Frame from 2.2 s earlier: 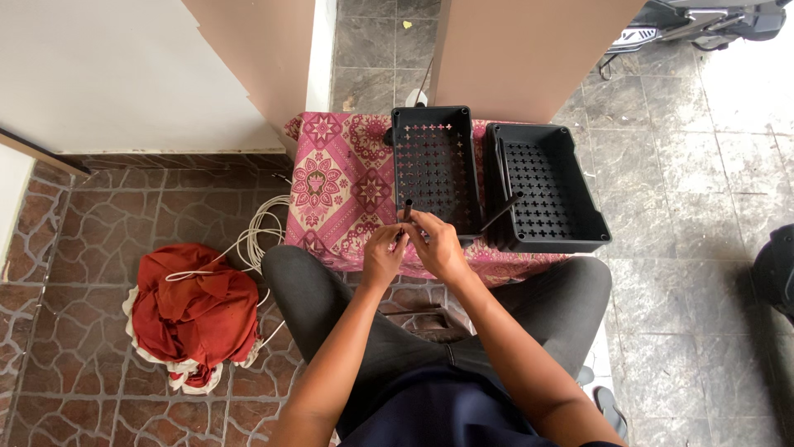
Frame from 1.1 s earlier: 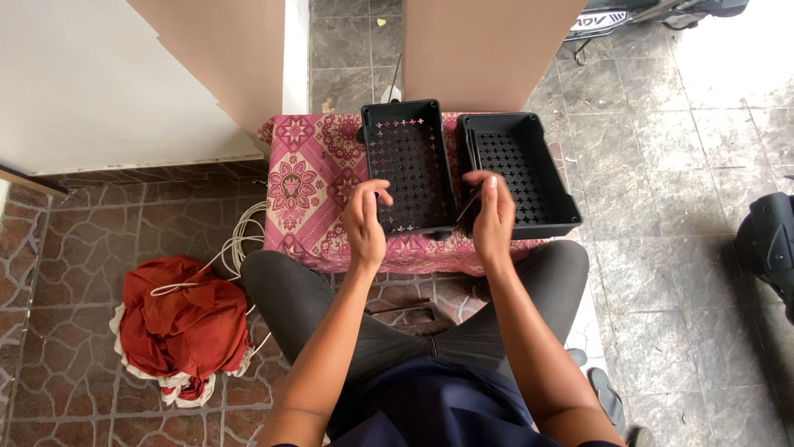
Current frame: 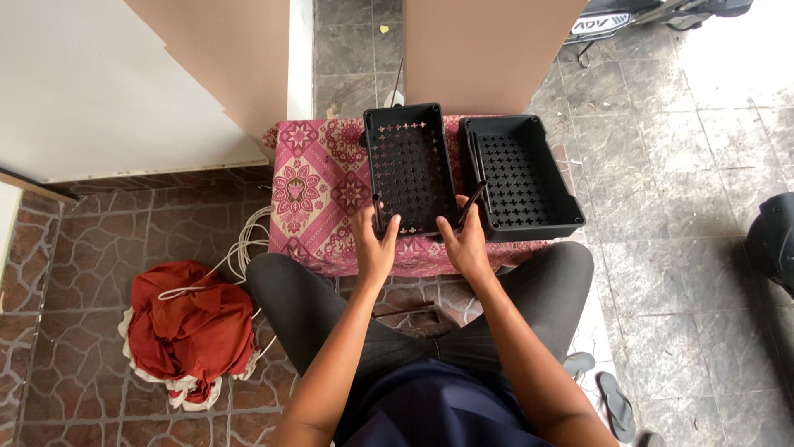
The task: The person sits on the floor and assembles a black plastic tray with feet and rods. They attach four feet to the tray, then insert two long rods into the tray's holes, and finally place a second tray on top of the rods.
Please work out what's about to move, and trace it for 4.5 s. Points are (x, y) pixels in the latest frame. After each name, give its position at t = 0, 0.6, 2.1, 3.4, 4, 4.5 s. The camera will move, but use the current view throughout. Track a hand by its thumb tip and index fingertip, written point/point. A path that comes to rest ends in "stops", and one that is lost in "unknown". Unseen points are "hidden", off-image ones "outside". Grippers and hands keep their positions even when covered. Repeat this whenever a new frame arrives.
black perforated plastic tray with feet: (409, 170) (409, 168) (378, 182) (383, 186) (390, 191) (399, 183)
black rod: (377, 215) (376, 209) (299, 208) (291, 130) (356, 82) (401, 68)
black rod: (470, 204) (469, 202) (384, 255) (303, 214) (301, 143) (328, 106)
left hand: (396, 218)/(381, 208) (386, 222)/(382, 219) (391, 246)/(384, 248) (386, 222)/(366, 227) (369, 215)/(342, 200) (403, 245)/(374, 236)
right hand: (440, 216)/(461, 192) (453, 220)/(455, 207) (400, 223)/(413, 215) (443, 201)/(462, 195) (444, 212)/(472, 189) (454, 215)/(459, 204)

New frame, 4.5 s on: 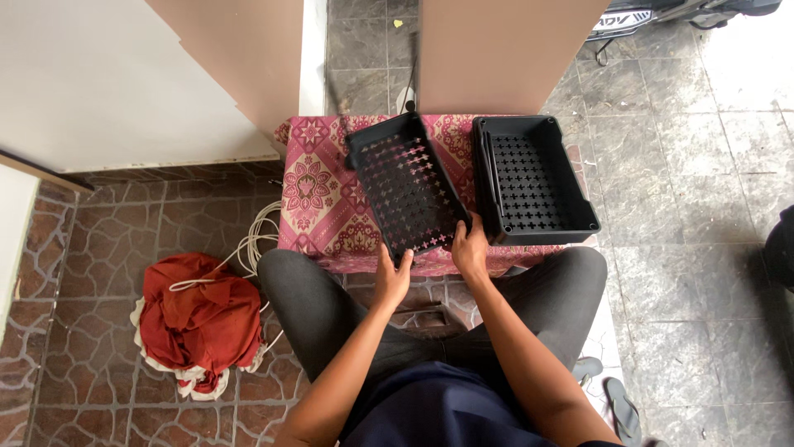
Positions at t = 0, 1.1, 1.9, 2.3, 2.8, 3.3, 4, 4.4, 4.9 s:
black perforated plastic tray with feet: (407, 186) (411, 169) stops
black rod: (413, 72) (453, 70) stops
black rod: (339, 108) (372, 70) stops
black rod: (495, 171) (495, 171) (492, 161) (490, 166) (525, 186) (472, 205) (464, 226) stops
left hand: (410, 249)/(381, 239) (381, 230)/(358, 218) (502, 207)/(514, 182) (493, 216)/(508, 184) (512, 190)/(515, 170) (455, 206)/(456, 187) (452, 232)/(453, 219) stops
right hand: (461, 220)/(467, 209) (445, 232)/(465, 218) (509, 193)/(513, 200) (503, 197)/(507, 202) (538, 196)/(547, 192) (482, 213)/(481, 191) (472, 228)/(470, 207) (470, 231)/(467, 212) (469, 222)/(467, 208)

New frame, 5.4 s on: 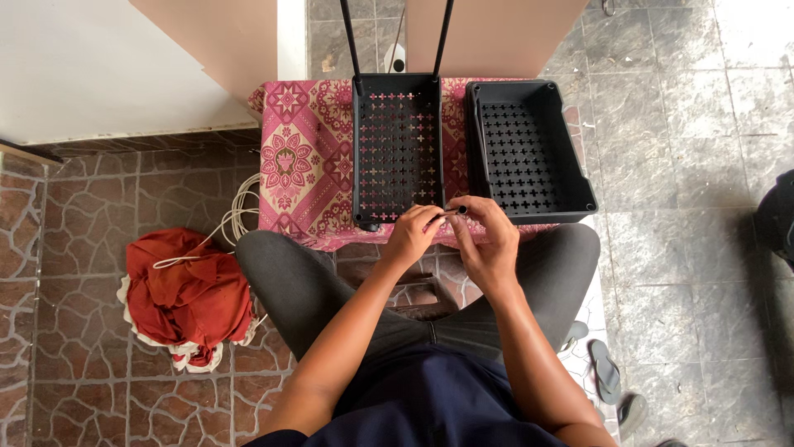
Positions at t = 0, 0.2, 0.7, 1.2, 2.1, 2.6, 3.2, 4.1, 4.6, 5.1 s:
right hand: (453, 215)/(456, 200) (450, 212)/(455, 197) (450, 214)/(454, 200) (451, 209)/(454, 198) (448, 209)/(450, 193) (447, 204)/(444, 191) (444, 201)/(449, 186) (453, 204)/(458, 179) (456, 202)/(455, 187) (458, 205)/(457, 189)

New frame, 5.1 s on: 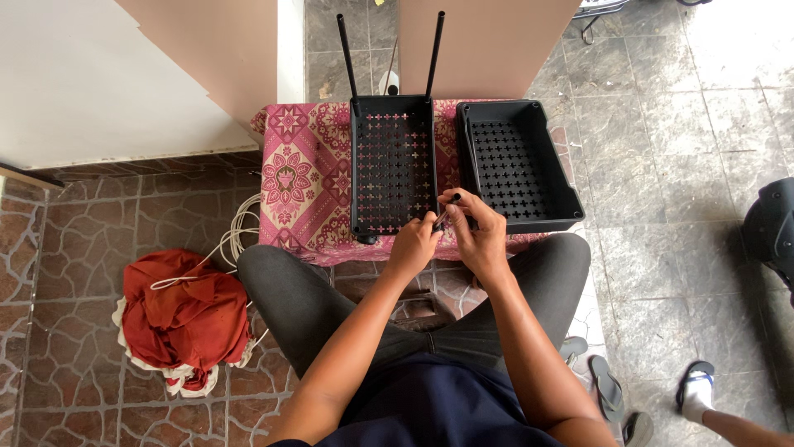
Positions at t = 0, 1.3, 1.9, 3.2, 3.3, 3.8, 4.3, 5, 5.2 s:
black perforated plastic tray with feet: (393, 166) (203, 322) (218, 368) (225, 358) (225, 356) (223, 361) (225, 358) (246, 352) (263, 319)
black rod: (435, 55) (83, 255) (66, 327) (69, 321) (69, 319) (64, 324) (66, 318) (103, 295) (158, 235)
black rod: (347, 57) (17, 338) (7, 413) (10, 410) (10, 409) (4, 412) (5, 407) (37, 387) (67, 309)
black rod: (445, 211) (299, 275) (283, 315) (289, 334) (289, 328) (282, 336) (290, 333) (323, 316) (350, 302)
left hand: (440, 232)/(432, 226) (272, 380)/(275, 372) (311, 368)/(294, 346) (317, 348)/(304, 340) (316, 346)/(303, 338) (315, 346)/(299, 337) (316, 343)/(305, 335) (336, 351)/(324, 335) (344, 343)/(341, 326)
right hand: (448, 207)/(447, 192) (297, 324)/(289, 304) (296, 354)/(293, 332) (281, 354)/(267, 347) (288, 347)/(276, 345) (270, 355)/(259, 349) (280, 354)/(264, 351) (330, 350)/(322, 335) (348, 337)/(343, 326)

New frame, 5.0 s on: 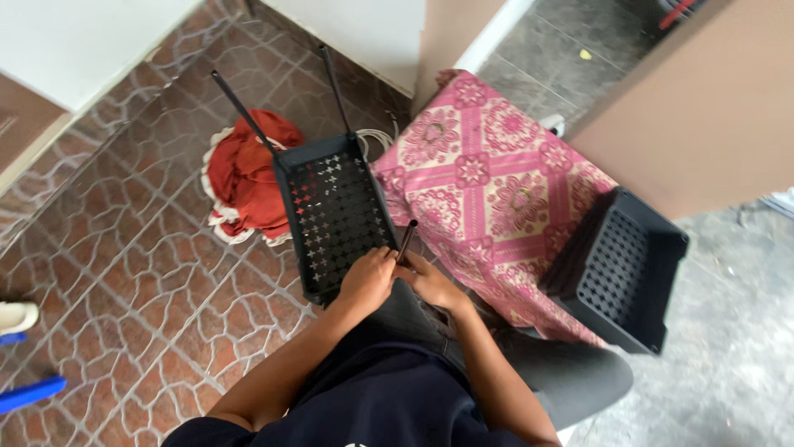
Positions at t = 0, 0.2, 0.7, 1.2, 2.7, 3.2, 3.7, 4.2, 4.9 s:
black perforated plastic tray with feet: (335, 217) (363, 205) (491, 175) (550, 188) (555, 183) stops
black rod: (336, 89) (394, 80) (603, 95) (669, 141) (675, 129) stops
black rod: (244, 113) (296, 78) (515, 41) (605, 79) stops
black rod: (406, 242) (431, 250) (514, 271) (559, 268) (570, 253) (578, 253) (568, 254) stops
left hand: (392, 275)/(394, 256) (402, 275)/(410, 261) (479, 261)/(491, 259) (515, 247)/(511, 243) (553, 262)/(558, 255) stops
right hand: (394, 269)/(390, 255) (412, 272)/(409, 263) (488, 265)/(482, 258) (537, 262)/(535, 256) (593, 254)/(598, 244) (601, 250)/(627, 235) (618, 245)/(622, 233) (616, 249)/(604, 240) (618, 251)/(610, 234)

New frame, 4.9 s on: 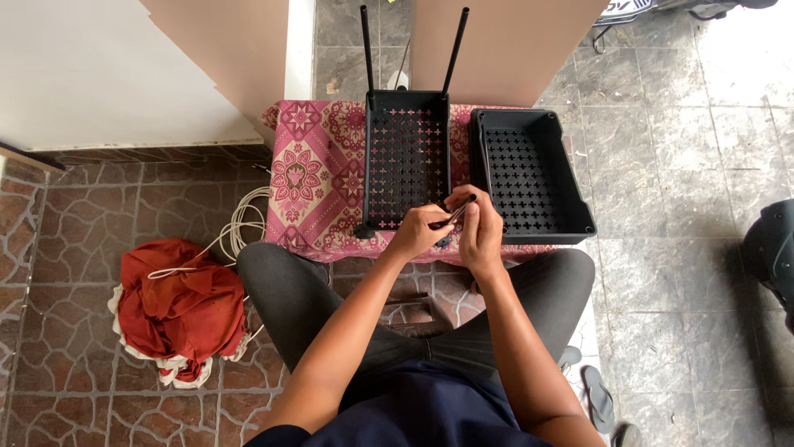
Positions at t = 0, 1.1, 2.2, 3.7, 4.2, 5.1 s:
black rod: (485, 159) (485, 159) (485, 159) (489, 157) (520, 194) (491, 271)
left hand: (452, 226)/(452, 218) (448, 231)/(441, 220) (452, 225)/(443, 222) (509, 196)/(495, 185) (508, 194)/(511, 175) (461, 296)/(454, 292)
right hand: (471, 199)/(458, 187) (455, 210)/(454, 199) (456, 205)/(457, 194) (492, 200)/(499, 196) (534, 216)/(536, 213) (509, 262)/(509, 238)

